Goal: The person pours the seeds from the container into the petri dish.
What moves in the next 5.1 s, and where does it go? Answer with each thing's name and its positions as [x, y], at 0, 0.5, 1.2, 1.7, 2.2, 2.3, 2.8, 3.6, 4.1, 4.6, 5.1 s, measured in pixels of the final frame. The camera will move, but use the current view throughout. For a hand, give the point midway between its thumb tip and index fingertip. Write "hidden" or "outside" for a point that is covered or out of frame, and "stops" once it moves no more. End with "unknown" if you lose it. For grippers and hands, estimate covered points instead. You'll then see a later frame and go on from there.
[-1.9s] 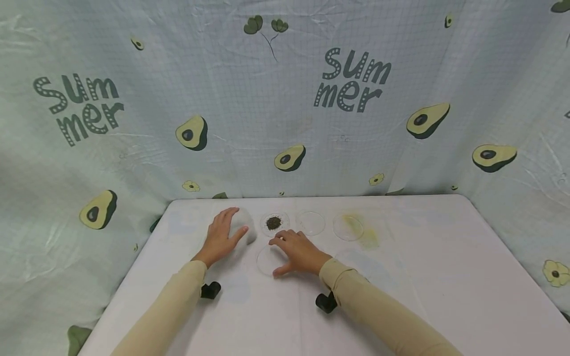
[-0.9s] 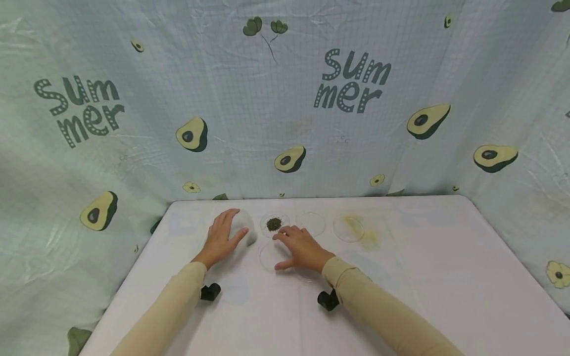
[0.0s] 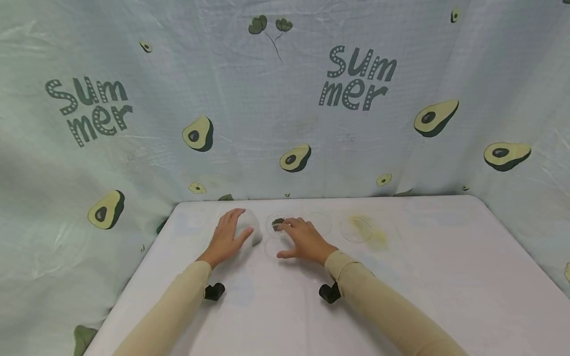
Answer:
clear petri dish lid: [280, 246] [279, 242] [280, 238] [280, 234] [280, 233] [280, 233] [280, 232] [280, 231] stops
right hand: [273, 243] [273, 241] [274, 237] [276, 236] [275, 235] [276, 235] [276, 234] [276, 232] [276, 230] stops

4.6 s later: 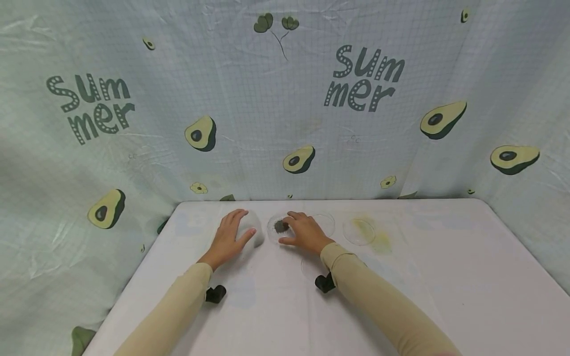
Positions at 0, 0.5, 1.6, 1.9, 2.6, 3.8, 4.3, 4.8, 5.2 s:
translucent plastic seed container: [248, 229] [248, 229] [248, 229] [248, 229] [248, 229] [244, 231] [245, 229] [251, 226] [259, 223]
right hand: [278, 231] [278, 229] [278, 229] [281, 228] [291, 225] [312, 226] stops

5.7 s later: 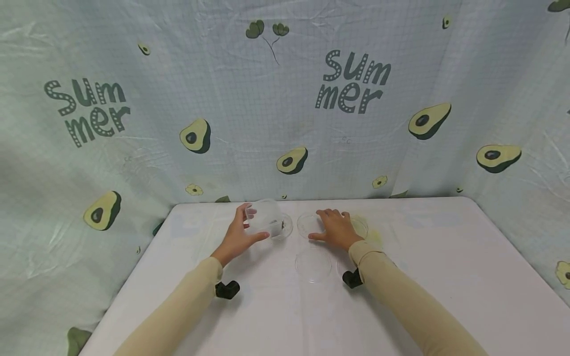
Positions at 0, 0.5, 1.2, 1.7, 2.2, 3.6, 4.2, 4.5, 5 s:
translucent plastic seed container: [265, 220] [271, 217] [276, 215] [279, 213] [282, 210] [293, 208] [297, 209] [299, 209] [302, 210]
left hand: [256, 218] [264, 216] [269, 214] unknown

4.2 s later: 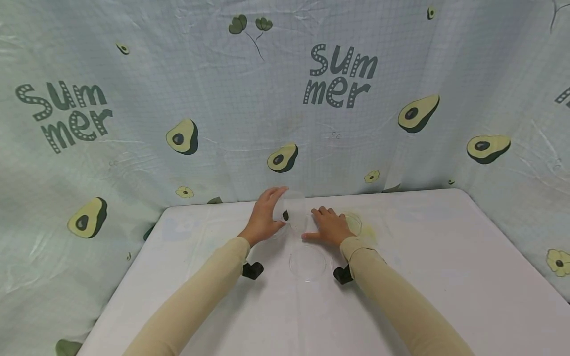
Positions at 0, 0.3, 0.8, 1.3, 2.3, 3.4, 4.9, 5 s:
translucent plastic seed container: [289, 208] [290, 207] [293, 208] [295, 209] [298, 209] [299, 207] stops
left hand: [283, 205] [285, 205] [289, 206] [293, 207] [294, 206] [298, 206] stops

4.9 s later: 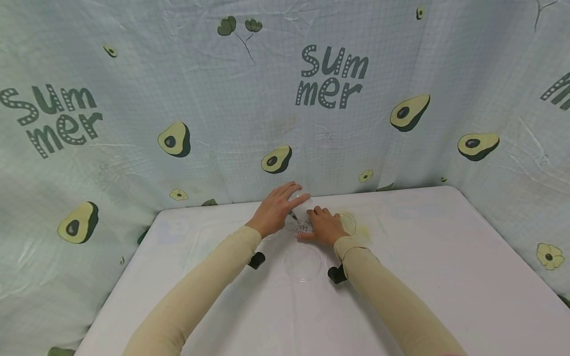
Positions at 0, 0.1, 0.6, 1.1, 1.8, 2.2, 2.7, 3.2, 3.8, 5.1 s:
translucent plastic seed container: [294, 205] [294, 205] [291, 206] [287, 208] [278, 208] [272, 210] [263, 214] [251, 221] [240, 228] [229, 240]
left hand: [293, 205] [293, 205] [288, 204] [281, 206] [269, 205] [264, 208] [256, 212] [244, 220] [232, 227] [221, 237]
right hand: [299, 225] [298, 225] [298, 225] [298, 225] [296, 223] [295, 224] [292, 230] [290, 235] [286, 247] [292, 266]

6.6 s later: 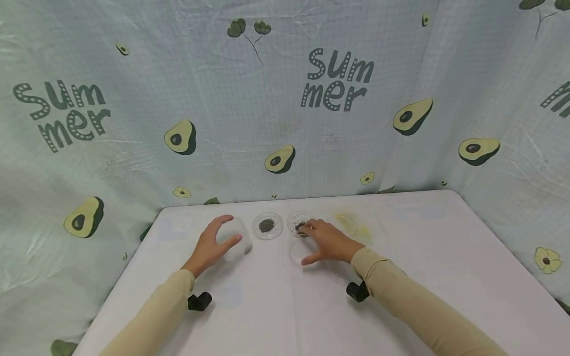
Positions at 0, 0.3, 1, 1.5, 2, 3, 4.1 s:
clear petri dish lid: [305, 249] [304, 247] [303, 237] [302, 234] [302, 230] stops
right hand: [296, 247] [297, 244] [297, 235] [295, 233] [295, 229] stops

